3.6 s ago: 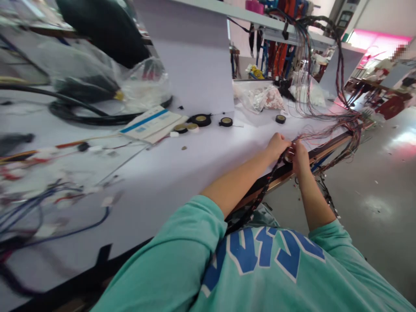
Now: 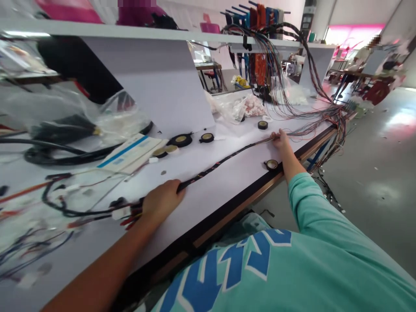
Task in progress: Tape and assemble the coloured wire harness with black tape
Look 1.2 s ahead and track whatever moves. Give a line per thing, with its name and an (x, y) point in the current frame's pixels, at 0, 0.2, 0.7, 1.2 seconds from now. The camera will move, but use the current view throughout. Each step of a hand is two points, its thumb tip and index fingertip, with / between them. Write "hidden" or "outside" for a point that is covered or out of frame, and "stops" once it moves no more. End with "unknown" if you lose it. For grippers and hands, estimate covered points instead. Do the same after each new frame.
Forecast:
left hand: (185, 187)/(181, 191) (184, 187)/(182, 192) (187, 187)/(187, 187) (188, 189)/(189, 186)
right hand: (281, 129)/(276, 130) (274, 130)/(270, 132) (271, 134)/(272, 132) (272, 135)/(272, 133)

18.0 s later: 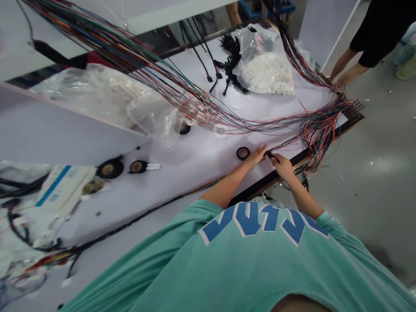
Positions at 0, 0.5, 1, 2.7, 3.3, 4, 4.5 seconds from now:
coloured wire harness with black tape: (185, 195) (184, 195) (184, 197) (184, 188) (177, 189) (190, 177) (190, 177)
thin black tape roll: (271, 156) (271, 151) (264, 143) hidden hidden (228, 179) (178, 205)
right hand: (272, 159)/(268, 157) (267, 155)/(267, 152) (264, 150)/(267, 148) unknown

